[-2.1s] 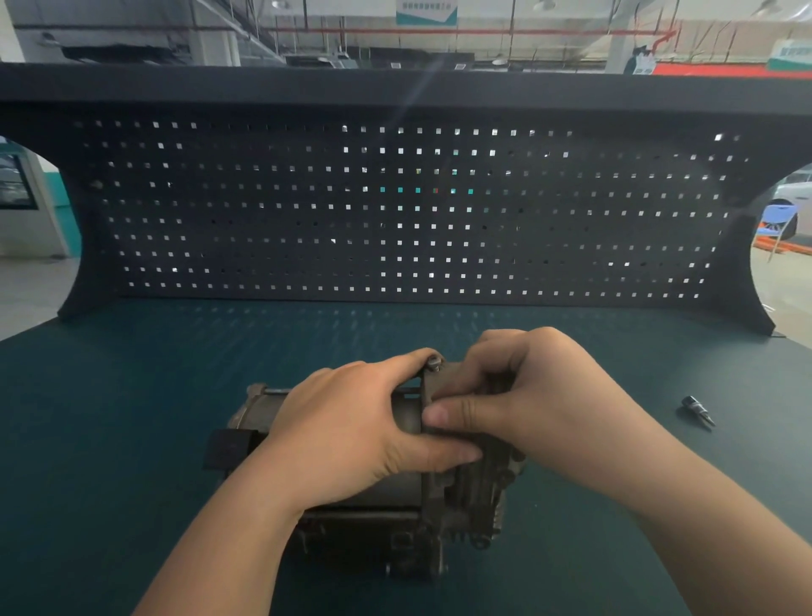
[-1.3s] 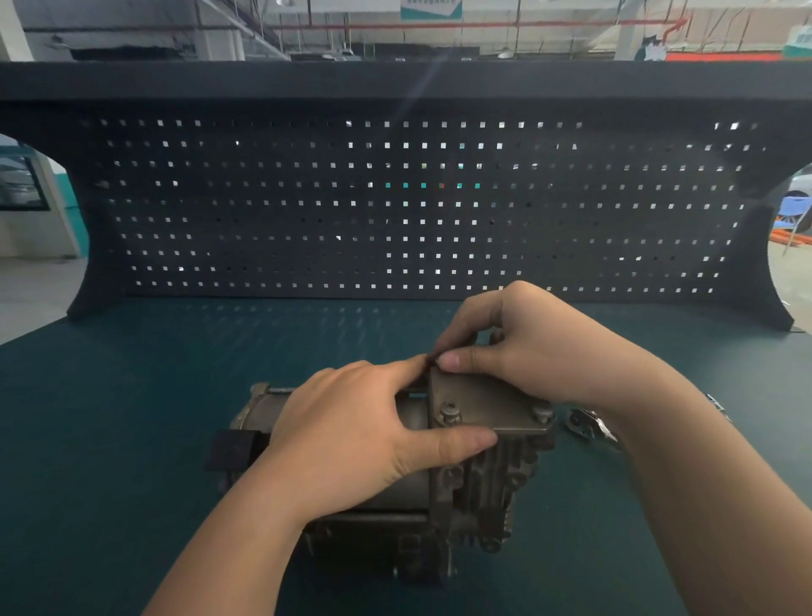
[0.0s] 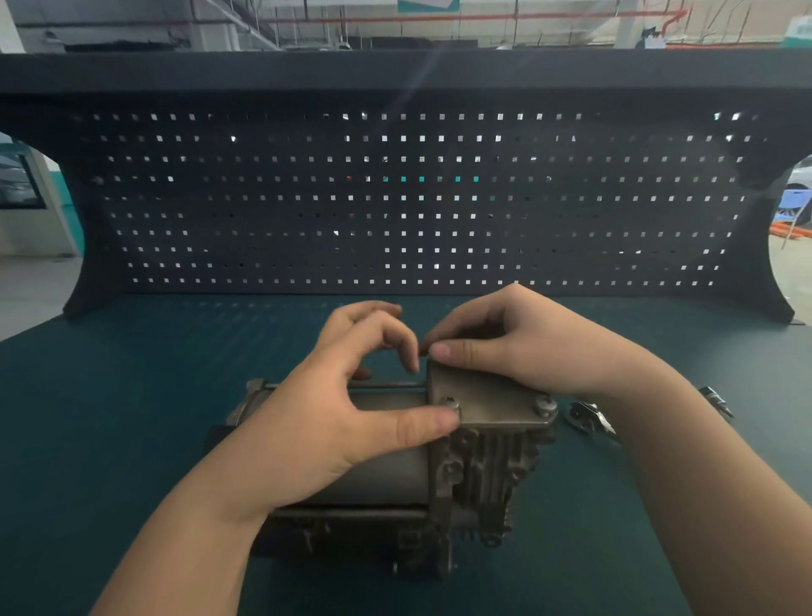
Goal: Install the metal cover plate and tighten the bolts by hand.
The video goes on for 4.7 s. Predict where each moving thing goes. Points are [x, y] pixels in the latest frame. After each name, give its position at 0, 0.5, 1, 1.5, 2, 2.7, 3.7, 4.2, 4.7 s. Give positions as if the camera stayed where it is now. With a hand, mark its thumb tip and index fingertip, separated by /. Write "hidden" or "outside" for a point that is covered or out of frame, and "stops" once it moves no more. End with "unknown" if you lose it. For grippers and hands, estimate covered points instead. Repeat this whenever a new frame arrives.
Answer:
left hand: [467, 434]/[433, 363] [476, 445]/[484, 385] [477, 443]/[484, 380] [476, 445]/[483, 383] [486, 448]/[483, 383] [477, 447]/[473, 381] stops
right hand: [425, 355]/[415, 356] [421, 369]/[425, 354] [420, 360]/[420, 351] [425, 355]/[432, 356] [417, 334]/[440, 350] [516, 359]/[510, 354] [531, 354]/[525, 345] [525, 424]/[542, 421] [527, 413]/[510, 401]

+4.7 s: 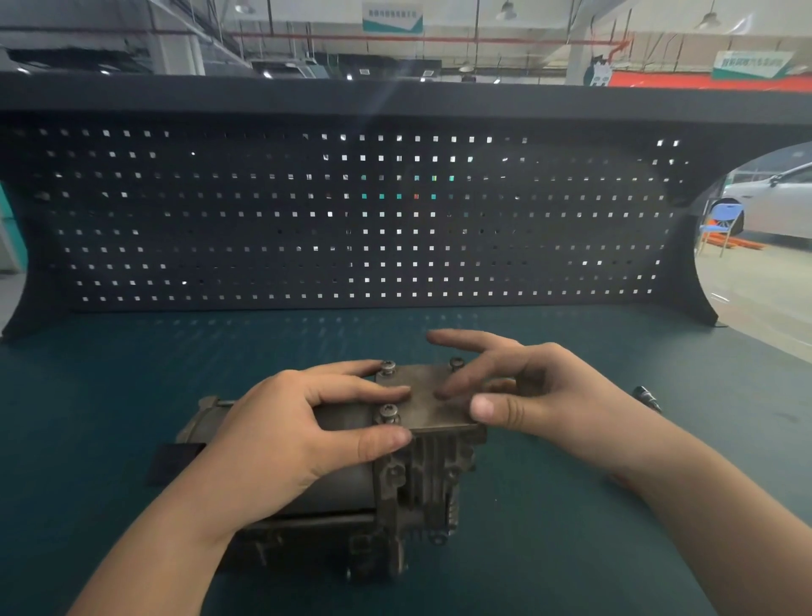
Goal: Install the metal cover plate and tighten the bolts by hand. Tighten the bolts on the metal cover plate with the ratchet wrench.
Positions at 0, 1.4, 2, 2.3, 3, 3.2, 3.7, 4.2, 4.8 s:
ratchet wrench with red handle: [612, 478] [605, 455] [641, 319] [635, 335] [627, 316] [651, 325] [669, 370] [627, 459] [410, 486]
silver cover plate bolt: [476, 410] [473, 413] [473, 413] [473, 413] [473, 413] [473, 413] [479, 427] [487, 422] [486, 415]
left hand: [410, 449]/[410, 389] [457, 286]/[457, 362] [454, 302]/[483, 317] [455, 352]/[492, 339] [492, 379]/[507, 365] [495, 382]/[509, 368] [500, 384]/[511, 375] [529, 383]/[533, 385] [453, 397]/[456, 311]
right hand: [456, 416]/[442, 406] [544, 451]/[577, 449] [558, 310]/[537, 320] [559, 330]/[515, 315] [562, 316]/[628, 300] [589, 370]/[580, 380] [672, 277]/[558, 351] [597, 343]/[556, 396] [395, 400]/[364, 372]

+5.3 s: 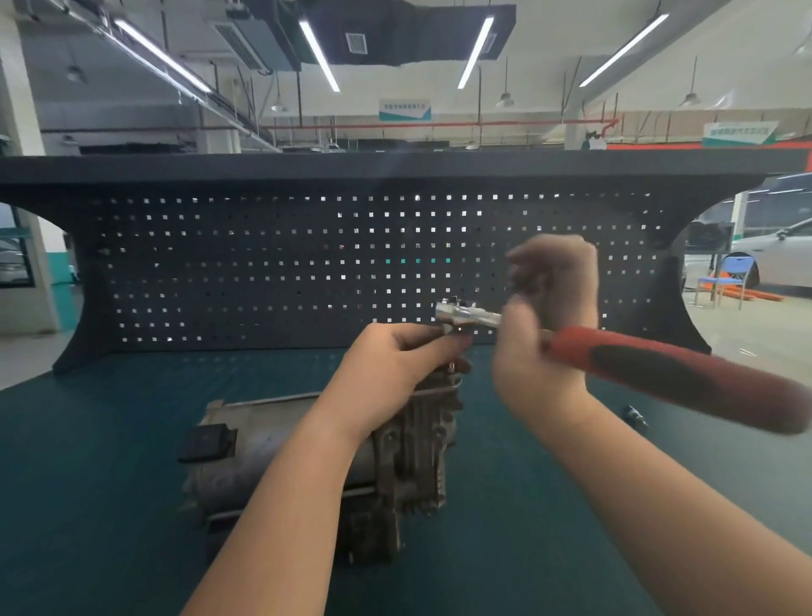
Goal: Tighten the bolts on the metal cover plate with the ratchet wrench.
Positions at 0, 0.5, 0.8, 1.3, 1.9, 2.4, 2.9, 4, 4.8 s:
ratchet wrench with red handle: [558, 343] [577, 346] [554, 335] [586, 311] [583, 339] [425, 387] [482, 382] [597, 320] [601, 361]
left hand: [469, 336]/[478, 349] [474, 346]/[480, 356] [470, 341]/[472, 353] [478, 349]/[481, 355] [476, 347]/[481, 356] [448, 353]/[452, 380] [446, 351]/[464, 369] [487, 351]/[481, 361] [491, 352]/[488, 359]
right hand: [518, 303]/[504, 257] [514, 287]/[501, 272] [516, 294]/[491, 248] [534, 280]/[544, 233] [520, 286]/[518, 253] [417, 329]/[402, 259] [425, 299]/[447, 319] [538, 280]/[555, 250] [538, 299]/[560, 249]

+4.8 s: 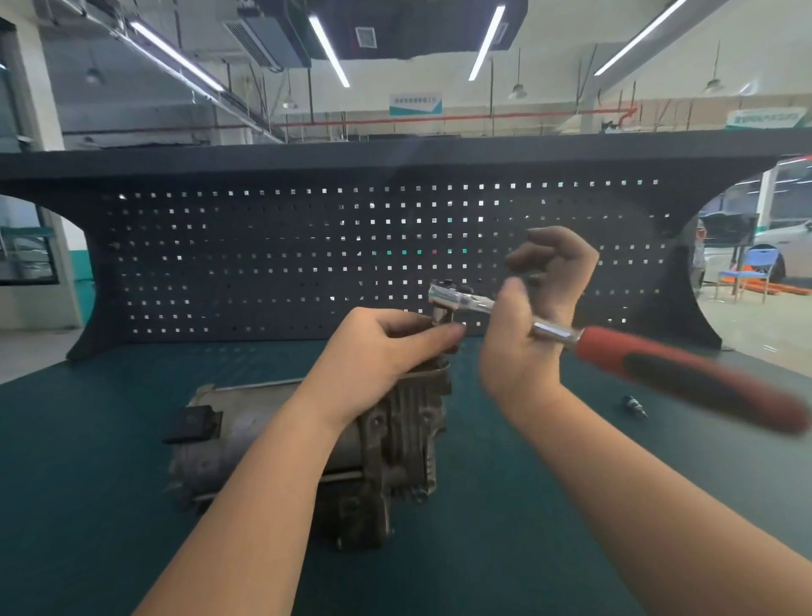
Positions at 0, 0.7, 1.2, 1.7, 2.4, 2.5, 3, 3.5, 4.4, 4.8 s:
ratchet wrench with red handle: [574, 338] [540, 286] [528, 296] [511, 309] [477, 339] [518, 299] [362, 365] [346, 363] [519, 325] [326, 377]
right hand: [509, 275]/[531, 224] [507, 261]/[515, 302] unknown

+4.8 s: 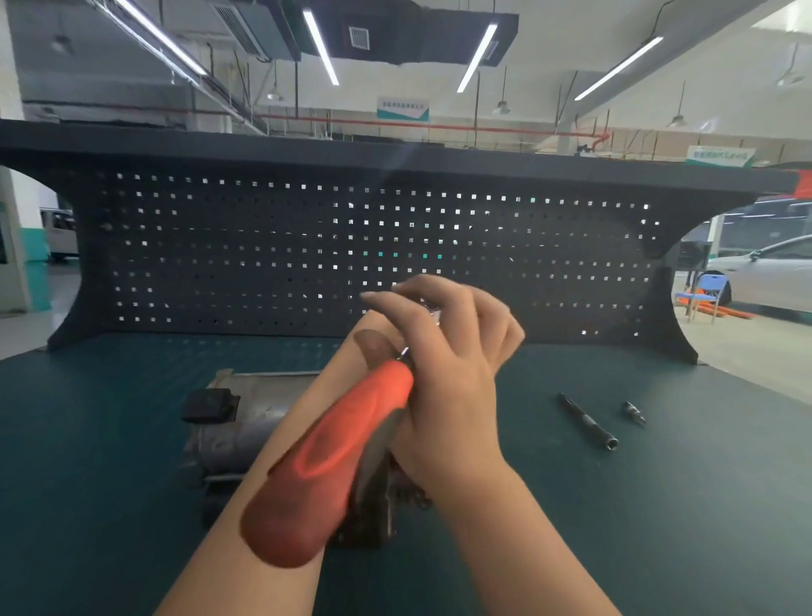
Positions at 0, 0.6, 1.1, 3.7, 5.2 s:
ratchet wrench with red handle: [397, 372] [422, 367] [509, 349] [489, 352] [538, 310]
left hand: [353, 359]/[339, 319] [461, 341]/[471, 360] [470, 347]/[477, 355] [458, 314]/[470, 328] [384, 336]/[421, 325]
right hand: [383, 309]/[368, 291] [398, 311]/[385, 305] [469, 293]/[451, 254] [470, 280]/[453, 277] [490, 275]/[470, 297]

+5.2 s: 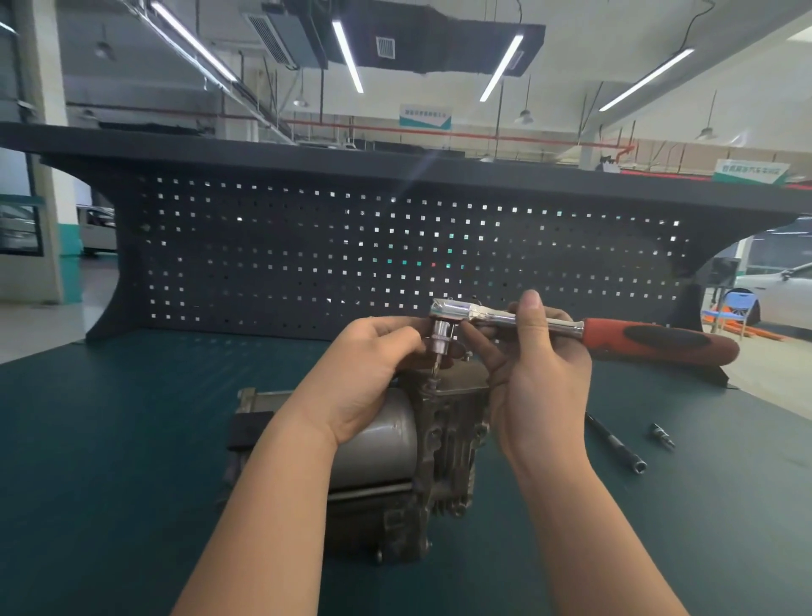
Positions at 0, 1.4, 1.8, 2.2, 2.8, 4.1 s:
ratchet wrench with red handle: [577, 330] [572, 331] [535, 367] [582, 355] [582, 356] [578, 340]
left hand: [420, 349]/[457, 340] [445, 353]/[455, 335] [467, 358]/[467, 351] [473, 345]/[474, 347] [453, 340]/[469, 348] [455, 348]/[463, 342]
right hand: [530, 293]/[509, 315] [526, 298]/[542, 301] [473, 302]/[497, 304] [562, 304]/[559, 314] [541, 300]/[537, 306] [547, 306]/[532, 284]

